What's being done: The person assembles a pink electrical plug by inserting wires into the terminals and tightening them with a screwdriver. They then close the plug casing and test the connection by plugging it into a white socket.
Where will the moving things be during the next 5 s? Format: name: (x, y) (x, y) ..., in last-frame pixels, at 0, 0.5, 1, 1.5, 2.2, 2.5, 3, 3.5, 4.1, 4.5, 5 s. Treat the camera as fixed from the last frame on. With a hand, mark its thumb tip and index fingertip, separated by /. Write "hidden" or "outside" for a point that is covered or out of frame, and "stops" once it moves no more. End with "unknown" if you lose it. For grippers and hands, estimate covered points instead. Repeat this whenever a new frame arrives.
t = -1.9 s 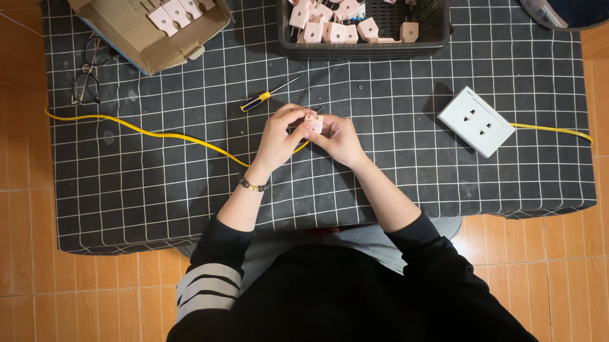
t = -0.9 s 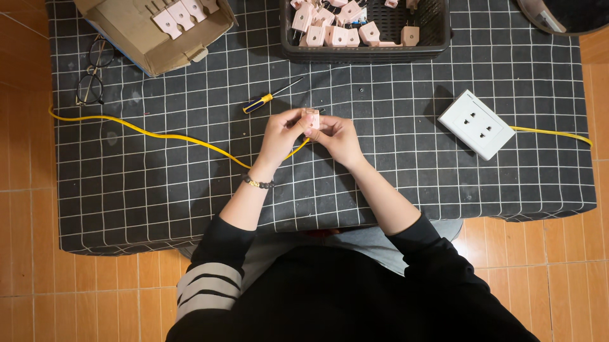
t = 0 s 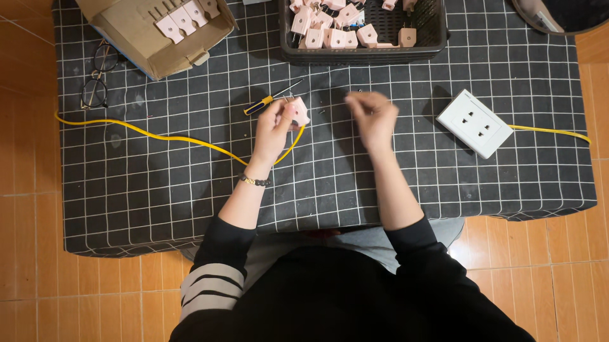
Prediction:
pink plug with yellow cable: (299, 112) (310, 118) (315, 122) (311, 119) (316, 120) (316, 120) (315, 125) (314, 122) (311, 132) (300, 160) (300, 160)
left hand: (293, 105)/(297, 101) (307, 112)/(309, 105) (312, 116)/(314, 108) (309, 114)/(311, 106) (316, 119)/(315, 109) (314, 117)/(313, 108) (310, 114)/(317, 108) (310, 112)/(316, 105) (301, 106)/(309, 103) (319, 138)/(333, 117) (318, 129)/(323, 120)
right hand: (344, 97)/(346, 96) (362, 94)/(365, 90) (328, 108)/(326, 108) (320, 117)/(314, 116) (306, 126)/(308, 115) (308, 128)/(310, 117) (319, 123)/(313, 120) (320, 116)/(315, 119) (306, 142)/(307, 132) (299, 175)/(299, 160) (299, 174)/(298, 160)

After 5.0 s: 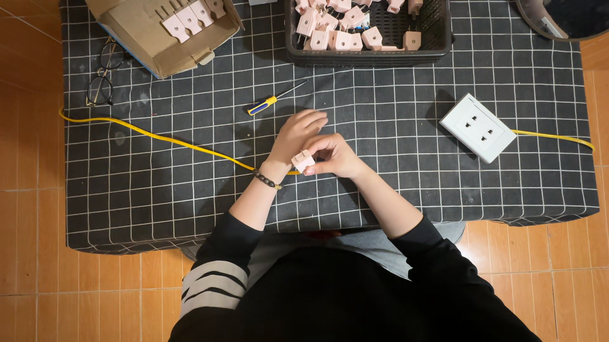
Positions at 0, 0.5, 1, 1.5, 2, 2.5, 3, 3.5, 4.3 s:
pink plug with yellow cable: (303, 161) (317, 124) (323, 109) (316, 116) (334, 104) (343, 97) stops
yellow-handled screwdriver: (271, 100) (271, 100) (271, 100) (271, 100) (272, 100) (292, 115) stops
left hand: (321, 131)/(327, 122) (305, 111)/(303, 108) (312, 115)/(309, 114) (319, 122)/(309, 96) (274, 110)/(274, 94) (299, 121)/(293, 113) (300, 121)/(296, 116) (302, 121)/(298, 118) (297, 116)/(294, 107)
right hand: (302, 175)/(301, 161) (309, 129)/(311, 126) (316, 117)/(320, 109) (308, 124)/(314, 111) (328, 110)/(330, 105) (334, 104)/(339, 99) (334, 103)/(340, 101) (330, 108)/(339, 107) (330, 107)/(339, 105)

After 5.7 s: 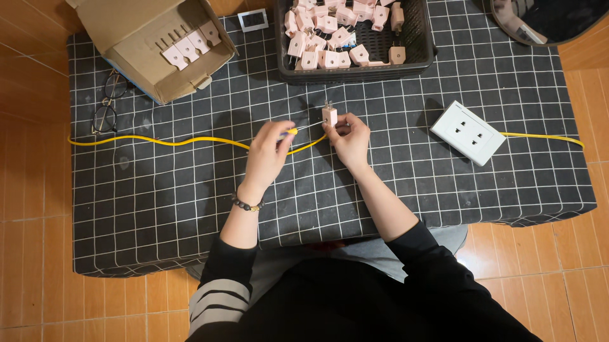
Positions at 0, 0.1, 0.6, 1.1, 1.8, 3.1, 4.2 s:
pink plug with yellow cable: (329, 116) (329, 117) (329, 117) (330, 117) (332, 116) (327, 119) (325, 144)
yellow-handled screwdriver: (292, 131) (292, 133) (293, 131) (295, 134) (301, 131) (267, 109) (267, 106)
left hand: (292, 133)/(293, 122) (292, 136)/(298, 129) (295, 133)/(296, 121) (294, 137)/(302, 128) (296, 139)/(304, 130) (289, 131)/(294, 120) (325, 153)/(329, 140)
right hand: (324, 126)/(331, 121) (324, 125)/(331, 121) (324, 125)/(331, 121) (325, 125)/(332, 120) (327, 125)/(335, 120) (328, 121)/(326, 110) (331, 131)/(316, 130)

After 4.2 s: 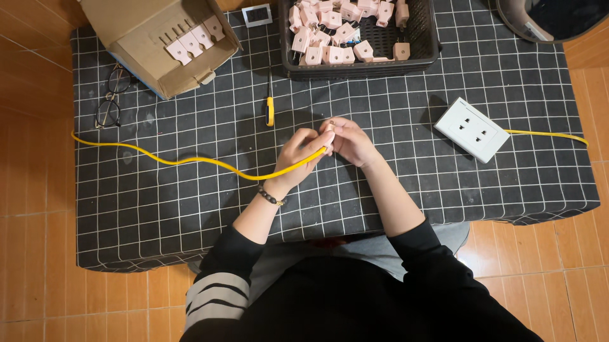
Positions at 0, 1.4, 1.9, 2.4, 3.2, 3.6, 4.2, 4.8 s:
pink plug with yellow cable: (328, 139) (309, 127) (310, 119) stops
white socket with yellow cable: (472, 129) (319, 129) (325, 123) stops
left hand: (328, 148)/(333, 135) (317, 130)/(314, 116) (319, 147)/(313, 105) (319, 141)/(303, 99) (319, 142)/(306, 103) (319, 141)/(306, 103) (318, 139)/(299, 94) (320, 141)/(306, 103)
right hand: (334, 126)/(319, 125) (314, 152)/(314, 107) (325, 150)/(325, 97) (321, 146)/(323, 92) (321, 146)/(323, 93) (320, 146)/(320, 98) (321, 144)/(328, 86) (321, 146)/(320, 101)

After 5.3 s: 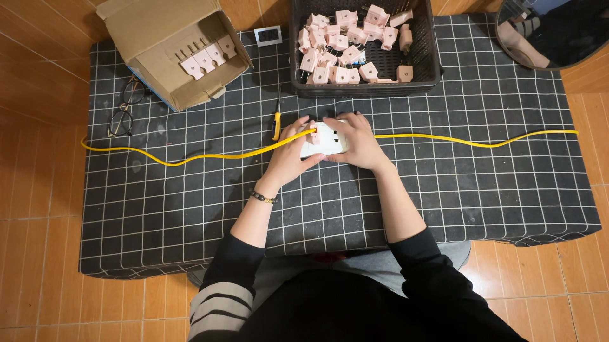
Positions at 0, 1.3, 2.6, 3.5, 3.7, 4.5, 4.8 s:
right hand: (325, 162)/(324, 120) (325, 162)/(325, 118) (324, 162)/(326, 116) (325, 161)/(325, 119) (325, 162)/(329, 109) (324, 162)/(326, 116) (324, 162)/(325, 119)

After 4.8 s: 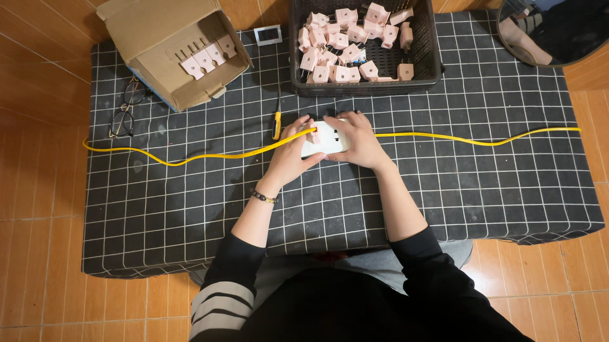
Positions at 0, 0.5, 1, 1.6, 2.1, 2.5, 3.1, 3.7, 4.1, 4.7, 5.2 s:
pink plug with yellow cable: (315, 135) (315, 135) (311, 137) (323, 142) (328, 140) stops
left hand: (325, 155)/(311, 119) (324, 154)/(307, 112) (315, 143)/(313, 126) (329, 147)/(328, 134) (331, 145)/(328, 131) (326, 150)/(324, 129) (324, 158)/(317, 119) (325, 156)/(309, 112) (322, 157)/(310, 116) (320, 159)/(312, 117) (321, 157)/(308, 114)
right hand: (325, 161)/(325, 118) (324, 161)/(329, 110) (325, 160)/(325, 115) (322, 165)/(324, 111) (318, 166)/(319, 119) (320, 154)/(321, 131) (320, 151)/(321, 120) (320, 154)/(322, 118) (318, 162)/(320, 118) (320, 166)/(325, 112) (319, 164)/(326, 108)

